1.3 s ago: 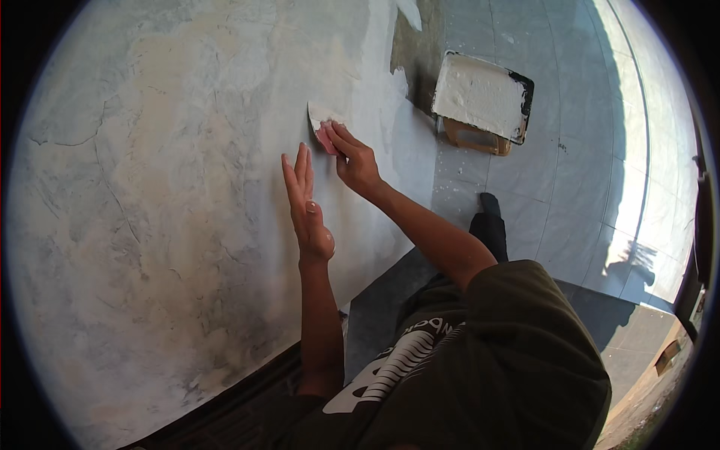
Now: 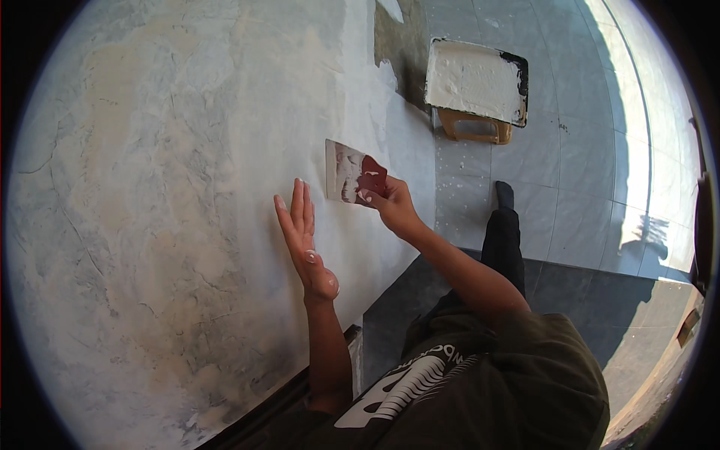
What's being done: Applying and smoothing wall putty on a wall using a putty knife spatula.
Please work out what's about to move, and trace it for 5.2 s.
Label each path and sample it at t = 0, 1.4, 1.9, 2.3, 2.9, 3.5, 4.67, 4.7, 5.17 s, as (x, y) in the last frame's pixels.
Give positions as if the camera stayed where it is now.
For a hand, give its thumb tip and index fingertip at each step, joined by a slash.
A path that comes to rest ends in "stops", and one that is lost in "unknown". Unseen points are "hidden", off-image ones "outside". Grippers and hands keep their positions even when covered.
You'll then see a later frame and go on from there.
red-handled putty knife: (356, 175) (365, 124) (347, 192) (325, 70) (339, 100) (368, 123) (366, 212) (370, 198) (320, 107)
right hand: (364, 194)/(355, 180) (367, 142)/(362, 136) (372, 214)/(358, 191) (349, 87)/(330, 64) (344, 132)/(340, 111) (379, 140)/(370, 118) (380, 225)/(368, 204) (385, 217)/(375, 195) (344, 132)/(326, 108)

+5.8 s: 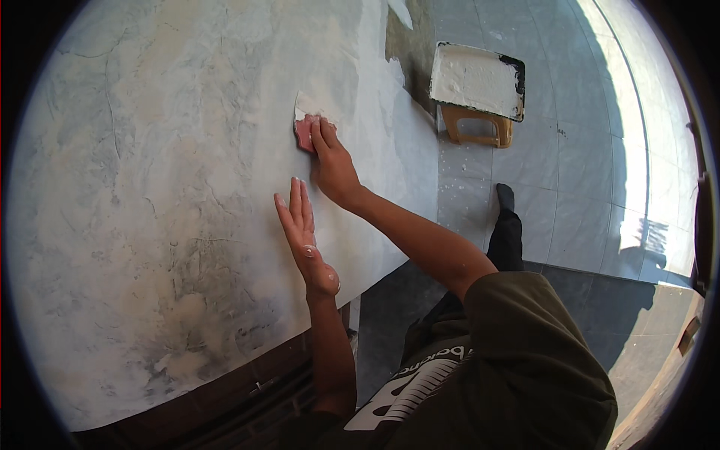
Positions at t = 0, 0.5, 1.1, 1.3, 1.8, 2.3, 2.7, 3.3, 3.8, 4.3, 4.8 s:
red-handled putty knife: (306, 124) (370, 120) (357, 155) (332, 103) (366, 169) (327, 175) (331, 125) (360, 149) (332, 210) (310, 190) (332, 124)
right hand: (322, 158)/(316, 122) (381, 139)/(374, 119) (362, 174)/(354, 162) (345, 132)/(340, 105) (385, 193)/(377, 172) (349, 197)/(335, 176) (349, 153)/(341, 130) (373, 170)/(368, 153) (359, 225)/(343, 211) (329, 213)/(315, 192) (355, 149)/(344, 128)

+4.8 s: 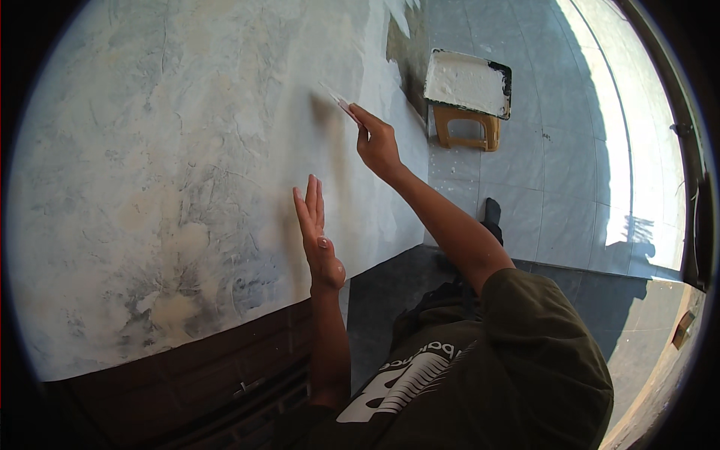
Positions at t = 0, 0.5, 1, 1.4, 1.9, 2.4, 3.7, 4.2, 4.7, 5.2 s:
red-handled putty knife: (341, 101) (355, 201) (341, 221) (372, 169) (326, 167) (315, 174) (312, 187) (347, 140) (343, 240) (341, 266)
right hand: (360, 125)/(352, 105) (367, 217)/(357, 203) (367, 234)/(350, 217) (387, 181)/(379, 167) (349, 179)/(333, 165) (330, 197)/(320, 175) (331, 209)/(317, 186) (366, 158)/(357, 138) (359, 251)/(348, 239) (371, 276)/(351, 264)

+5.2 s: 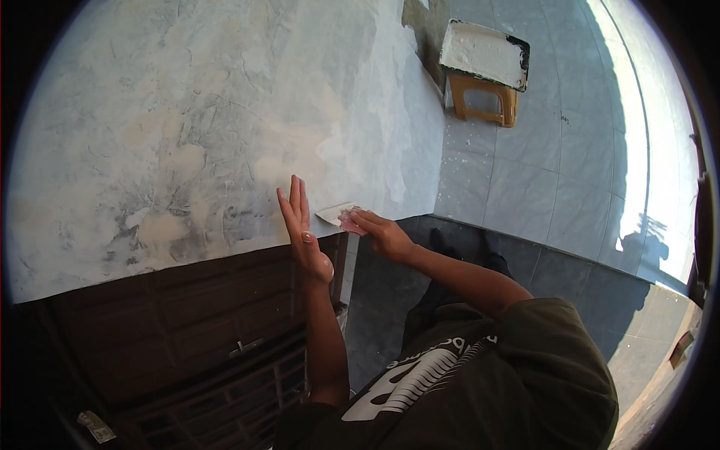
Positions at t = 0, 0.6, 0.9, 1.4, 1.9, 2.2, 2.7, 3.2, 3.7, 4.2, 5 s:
red-handled putty knife: (342, 216) (333, 119) (353, 175) (349, 215) (373, 62) (354, 81) (365, 98) (374, 198) (330, 124) (322, 133) (329, 139)
left hand: (304, 234)/(277, 186) (315, 217)/(288, 172) (302, 219)/(278, 167) (298, 234)/(279, 181) (320, 243)/(300, 195) unknown
right hand: (373, 230)/(352, 214) (353, 138)/(339, 117) (361, 191)/(354, 182) (376, 231)/(362, 213) (383, 79)/(376, 63) (368, 101)/(358, 84) (366, 119)/(363, 113) (388, 215)/(381, 200) (349, 139)/(337, 123) (336, 156)/(328, 135) (350, 157)/(336, 138)

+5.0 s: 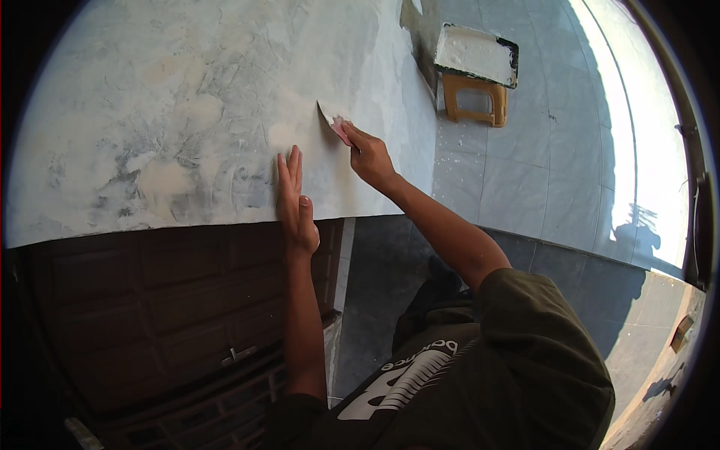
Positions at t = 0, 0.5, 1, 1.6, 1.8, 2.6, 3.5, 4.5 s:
red-handled putty knife: (334, 123) (337, 112) (370, 169) (339, 189) (370, 117) (362, 110) (332, 167) (358, 183)
right hand: (355, 141)/(341, 122) (348, 134)/(344, 113) (389, 182)/(377, 168) (361, 207)/(349, 195) (372, 139)/(371, 133) (375, 126)/(369, 112) (343, 182)/(335, 160) (363, 201)/(356, 189)

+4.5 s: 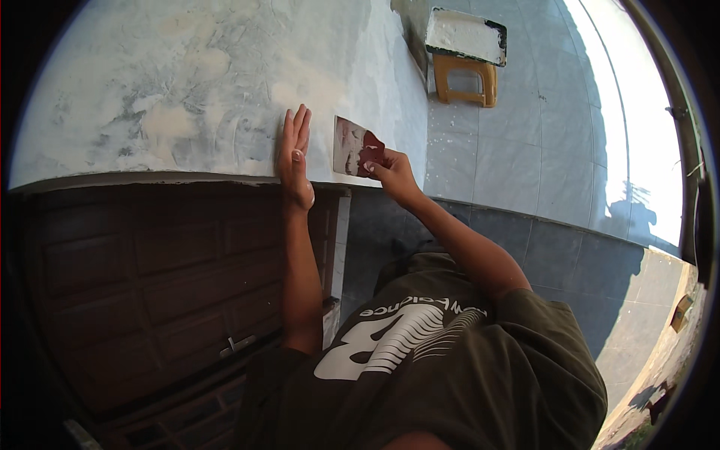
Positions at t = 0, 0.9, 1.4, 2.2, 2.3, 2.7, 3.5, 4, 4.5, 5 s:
red-handled putty knife: (358, 150) (347, 93) (341, 186) (361, 145) (352, 115) (351, 181) (426, 115) (479, 71) (526, 40) (533, 29)
right hand: (363, 166)/(356, 156) (360, 113)/(357, 99) (360, 189)/(348, 174) (380, 162)/(370, 143) (366, 141)/(359, 121) (371, 192)/(358, 173) (432, 126)/(428, 117) (486, 80)/(483, 72) (537, 46)/(531, 40) (541, 32)/(534, 28)

